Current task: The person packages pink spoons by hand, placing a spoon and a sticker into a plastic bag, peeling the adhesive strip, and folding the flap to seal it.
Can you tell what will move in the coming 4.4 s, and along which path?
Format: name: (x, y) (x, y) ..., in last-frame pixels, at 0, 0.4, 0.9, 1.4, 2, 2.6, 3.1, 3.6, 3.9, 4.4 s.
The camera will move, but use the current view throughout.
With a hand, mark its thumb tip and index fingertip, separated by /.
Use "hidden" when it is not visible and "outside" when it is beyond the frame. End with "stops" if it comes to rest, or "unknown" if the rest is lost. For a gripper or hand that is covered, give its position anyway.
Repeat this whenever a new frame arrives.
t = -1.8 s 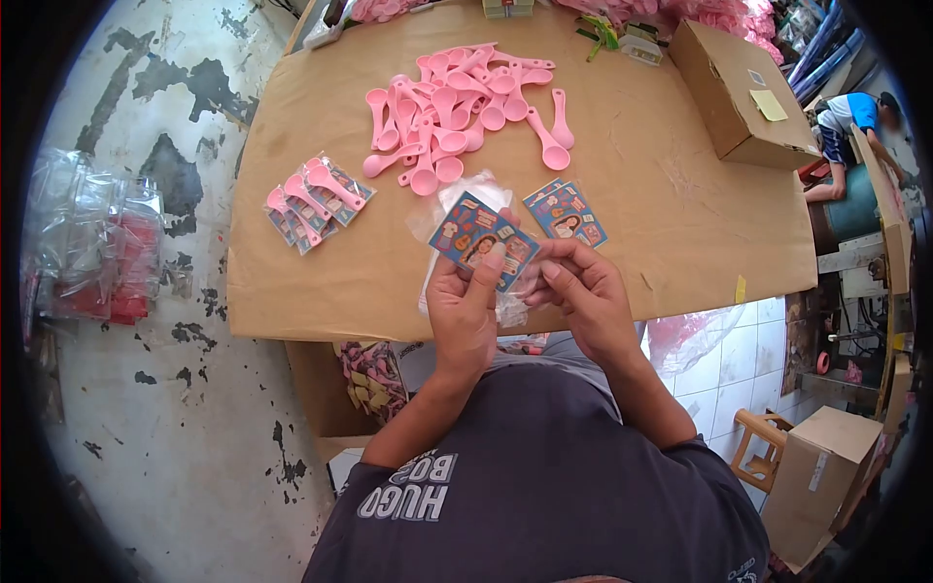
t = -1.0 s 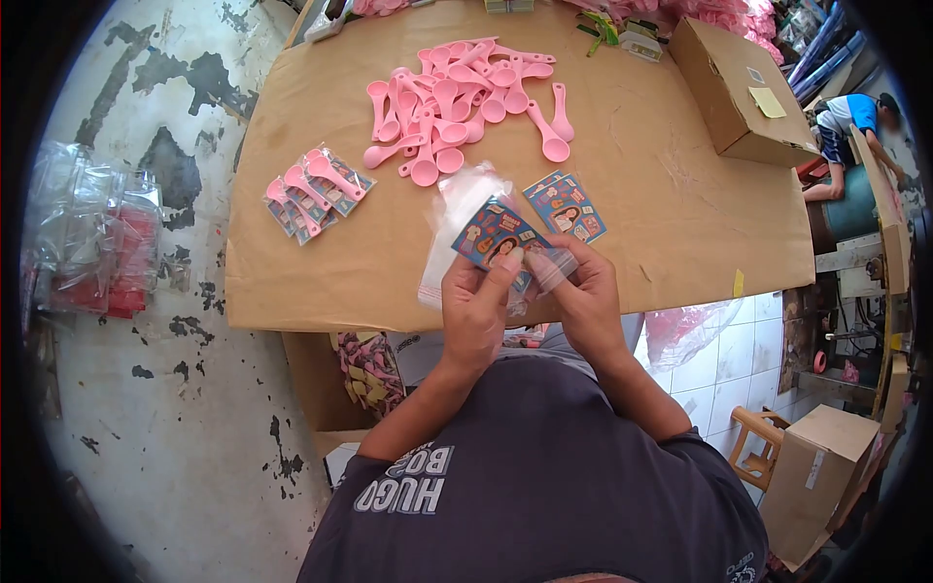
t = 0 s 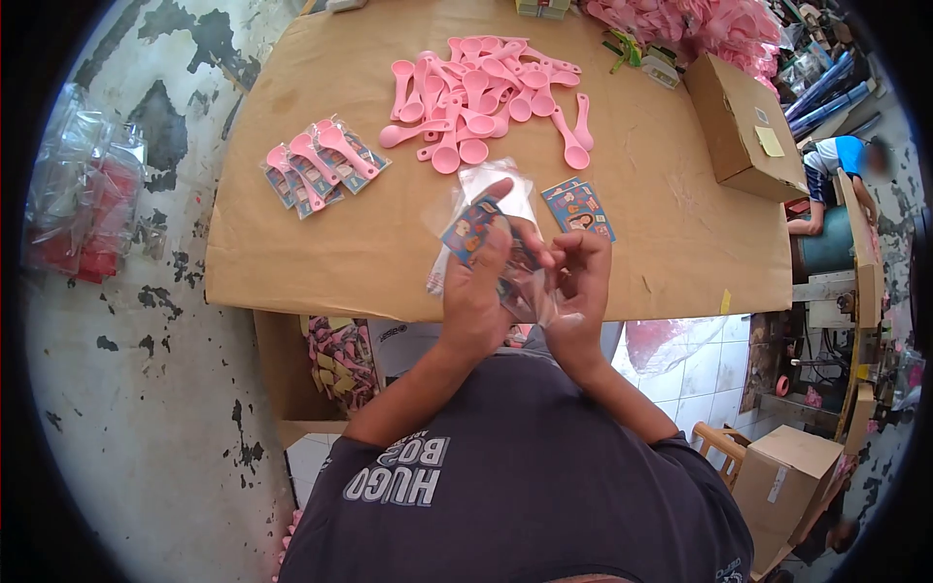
blue sticker card with yellow back: (488, 245) (401, 231) (382, 258) (386, 227) (468, 221) (493, 250) (522, 266) (545, 306) (531, 314) (543, 314)
clear plastic bag: (507, 265) (411, 239) (393, 264) (395, 235) (472, 229) (499, 256) (527, 280) (545, 303) (535, 307) (551, 303)
pink plastic spoon: (583, 122) (583, 122) (604, 146) (645, 182) (502, 266) (482, 233) (514, 240) (547, 271) hidden hidden
left hand: (495, 223)/(505, 181) (382, 198)/(400, 172) (358, 228)/(377, 204) (349, 197)/(374, 169) (450, 200)/(474, 167) (486, 220)/(508, 196) (516, 227)/(548, 215) (554, 274)/(558, 244) (543, 273)/(536, 226) (552, 290)/(549, 237)
right hand: (515, 271)/(562, 242) (596, 177)/(587, 164) (631, 141)/(619, 133) (644, 215)/(636, 196) (554, 305)/(537, 279) (542, 282)/(569, 252) (544, 297)/(528, 278) (556, 291)/(578, 217) (581, 261)/(595, 231) (580, 251)/(587, 232)

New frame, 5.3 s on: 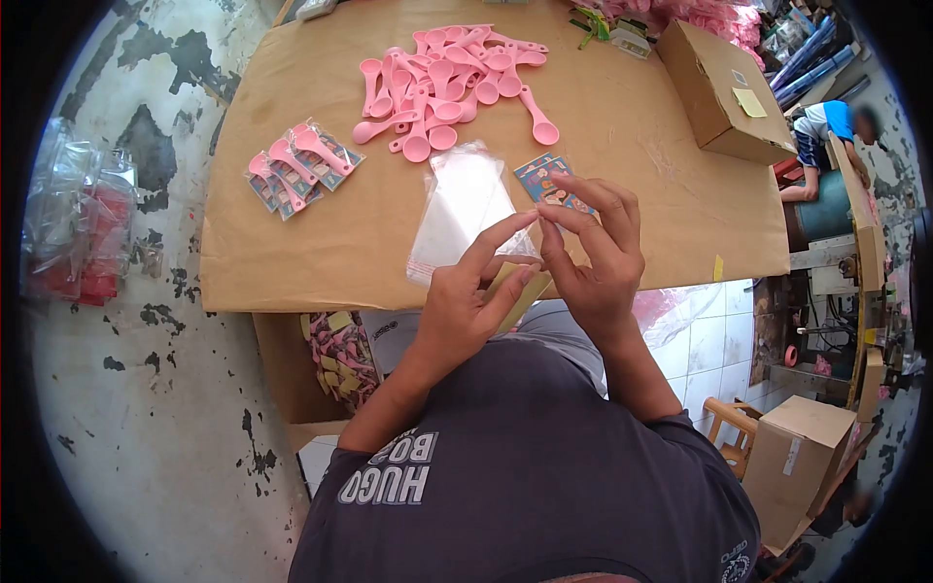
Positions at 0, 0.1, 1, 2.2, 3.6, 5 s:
blue sticker card with yellow back: (518, 293) (518, 293) (511, 272) (529, 271) (327, 123) (327, 123)
clear plastic bag: (522, 281) (522, 281) (513, 268) (529, 268) (327, 123) (327, 123)
blue sticker card with yellow back: (553, 184) (553, 184) (553, 184) (553, 184) (562, 194) (591, 245)
clear plastic bag: (455, 211) (455, 211) (455, 211) (455, 211) (456, 213) (466, 261)
left hand: (524, 269)/(517, 208) (525, 272)/(521, 210) (511, 243)/(510, 227) (509, 256)/(502, 218) (449, 221)/(429, 219) (461, 223)/(464, 191)
right hand: (548, 221)/(550, 201) (551, 223)/(553, 206) (548, 259)/(541, 242) (551, 254)/(548, 239) (558, 202)/(589, 188) (584, 266)/(601, 247)

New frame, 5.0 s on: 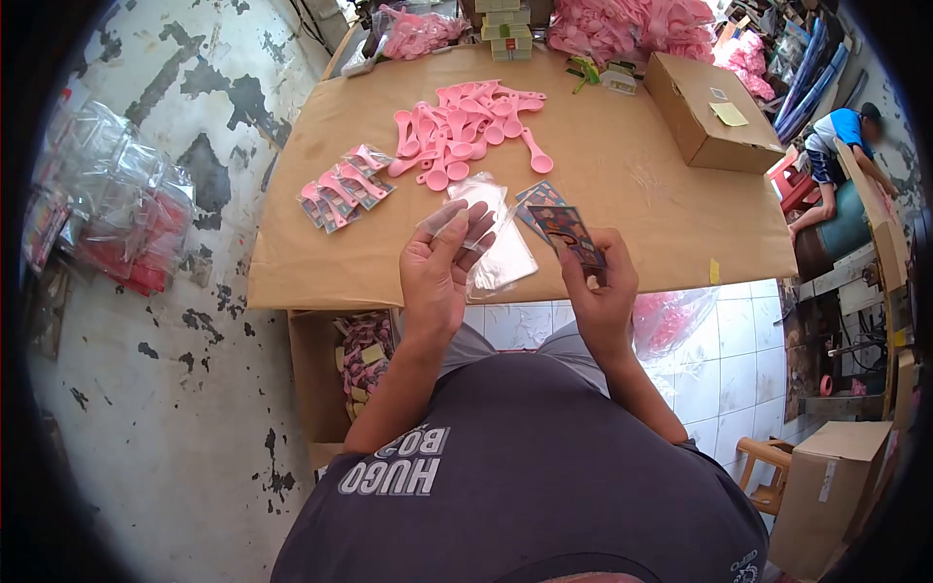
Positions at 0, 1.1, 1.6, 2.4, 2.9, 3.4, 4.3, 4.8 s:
blue sticker card with yellow back: (567, 236) (537, 273) (521, 243) (498, 228) (511, 232) (492, 242) (467, 233) (384, 245)
clear plastic bag: (455, 233) (485, 259) (504, 256) (496, 245) (520, 247) (504, 252) (478, 244) (392, 249)
left hand: (457, 215)/(463, 197) (487, 247)/(502, 225) (502, 233)/(518, 219) (501, 235)/(516, 223) (480, 212)/(488, 186) (481, 214)/(474, 172) (465, 208)/(465, 175) (363, 216)/(371, 200)
right hand: (562, 253)/(574, 235) (560, 286)/(552, 268) (540, 255)/(534, 234) (530, 235)/(512, 211) (526, 233)/(523, 226) (509, 248)/(509, 250) (483, 248)/(512, 223) (582, 158)/(561, 163)

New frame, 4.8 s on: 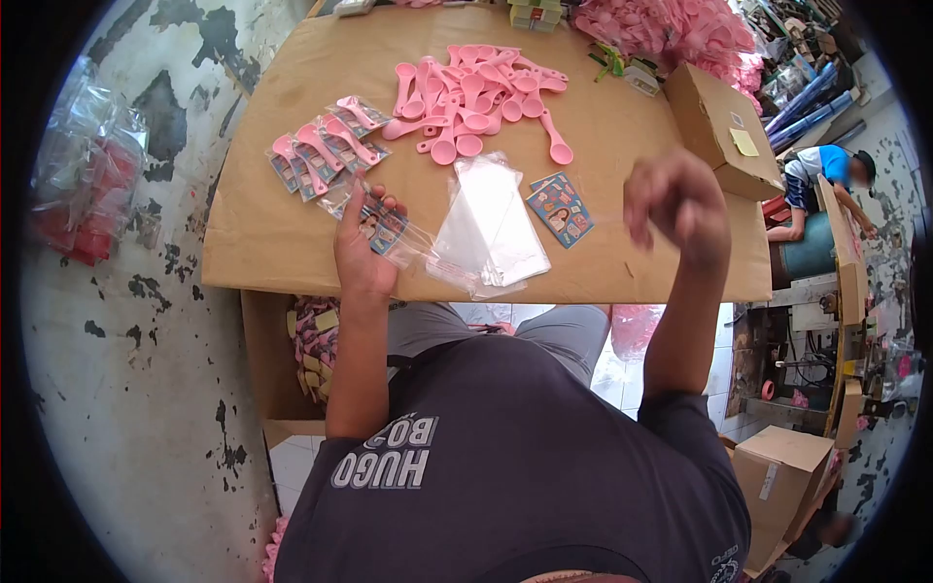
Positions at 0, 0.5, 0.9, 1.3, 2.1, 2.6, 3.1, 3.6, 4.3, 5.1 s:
blue sticker card with yellow back: (373, 222) (380, 222) (382, 220) (383, 218) (383, 218) (383, 217) (385, 221) (379, 219) (465, 189) (464, 217)
clear plastic bag: (385, 229) (387, 228) (387, 225) (387, 222) (387, 222) (387, 222) (390, 225) (385, 226) (474, 204) (470, 227)
pink plastic spoon: (555, 140) (555, 140) (555, 140) (555, 90) (554, 143) (571, 141) (605, 139) (573, 189) (496, 218) (457, 196)
left hand: (354, 187)/(364, 167) (366, 186)/(375, 166) (368, 184)/(378, 164) (371, 182)/(379, 163) (372, 182)/(383, 162) (374, 183)/(385, 162) (372, 185)/(383, 164) (356, 189)/(373, 168) (430, 153)/(454, 125) (456, 172)/(478, 153)
right hand: (672, 197)/(640, 189) (588, 165)/(584, 164) (572, 131)/(557, 117) (567, 104)/(569, 99) (534, 109)/(545, 72) (561, 119)/(570, 90) (643, 136)/(642, 133) (613, 223)/(613, 222) (554, 257)/(557, 245) (555, 273)/(555, 253)

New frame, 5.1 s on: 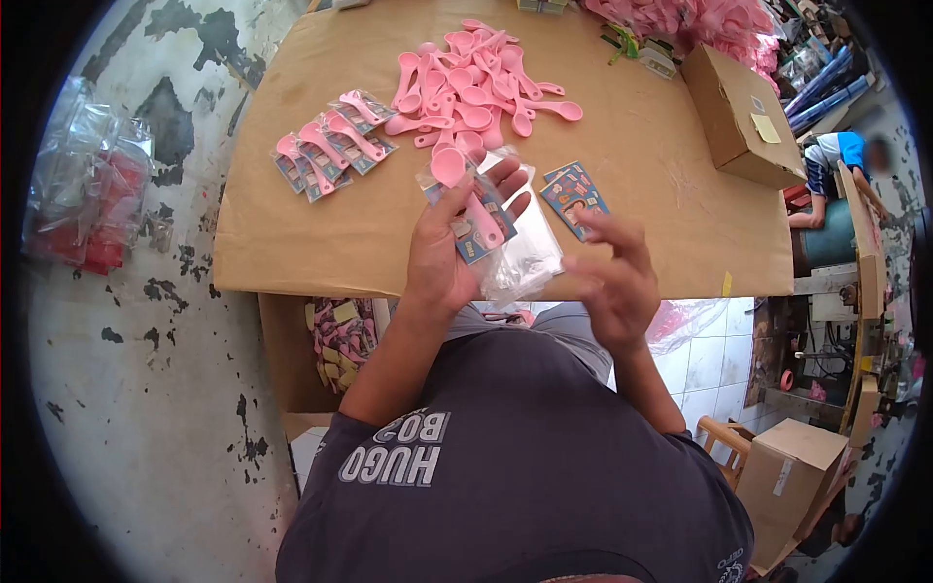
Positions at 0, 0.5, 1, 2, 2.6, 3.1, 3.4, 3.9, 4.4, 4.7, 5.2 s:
blue sticker card with yellow back: (471, 216) (567, 221) (527, 261) (541, 293) (540, 292) (529, 270) (520, 260) (543, 266) (556, 280) (548, 279) (431, 134)
clear plastic bag: (478, 226) (577, 226) (533, 253) (547, 283) (546, 278) (533, 267) (523, 261) (545, 262) (556, 277) (549, 276) (431, 134)
pink plastic spoon: (464, 194) (561, 218) (521, 300) hidden hidden hidden hidden hidden (552, 322) (537, 323) (421, 123)
left hand: (460, 170)/(484, 147) (481, 179)/(514, 163) (533, 229)/(537, 194) (549, 274)/(554, 210) (550, 269)/(554, 201) (534, 243)/(538, 227) (520, 235)/(523, 216) (537, 232)/(540, 215) (520, 247)/(522, 235) (529, 257)/(524, 237) (415, 158)/(428, 122)
right hand: (568, 275)/(566, 256) (568, 235)/(567, 212) (572, 228)/(592, 192) (650, 196)/(658, 186) (582, 219)/(585, 206) (690, 200)/(693, 201) (581, 240)/(570, 231) (578, 233)/(570, 228) (600, 247)/(586, 247) (573, 260)/(571, 244) (575, 248)/(585, 219)

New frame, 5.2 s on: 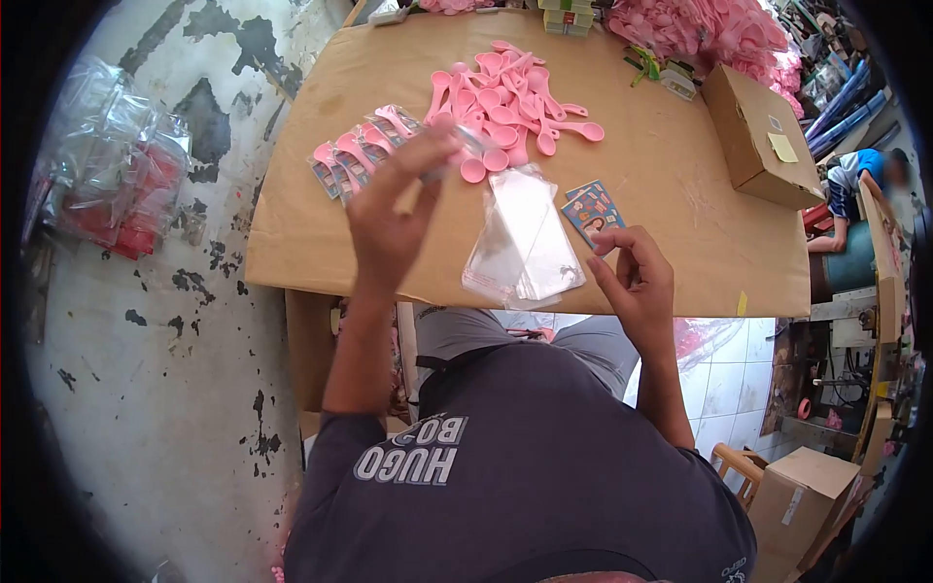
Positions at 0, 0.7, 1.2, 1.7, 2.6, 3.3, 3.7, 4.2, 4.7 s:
blue sticker card with yellow back: (397, 121) (398, 117) (364, 128) (303, 188) (306, 190) hidden hidden hidden hidden
clear plastic bag: (397, 121) (398, 117) (364, 128) (303, 188) (306, 190) hidden hidden hidden hidden
pink plastic spoon: (395, 118) (393, 115) (359, 124) (299, 185) (306, 192) hidden hidden hidden hidden
blue sticker card with yellow back: (458, 149) (388, 149) hidden hidden hidden hidden hidden hidden hidden
clear plastic bag: (458, 149) (388, 149) hidden hidden hidden hidden hidden hidden hidden
pink plastic spoon: (449, 138) (385, 150) hidden hidden hidden hidden hidden hidden hidden
bunch of packaged pink spoons: (353, 159) (349, 158) (319, 171) (265, 271) hidden hidden hidden hidden hidden
left hand: (443, 170)/(455, 138) (406, 151)/(397, 119) (368, 159)/(363, 136) (277, 261)/(269, 241) (300, 204)/(296, 176) (280, 302)/(258, 292) (272, 296)/(259, 289) (398, 240)/(381, 203) (413, 225)/(391, 183)
right hand: (590, 261)/(600, 234) (595, 253)/(596, 248) (579, 261)/(579, 255) (582, 267)/(580, 260) (581, 262)/(578, 256) (583, 266)/(579, 258) (723, 233)/(707, 219) (685, 170)/(686, 171) (667, 178)/(671, 149)

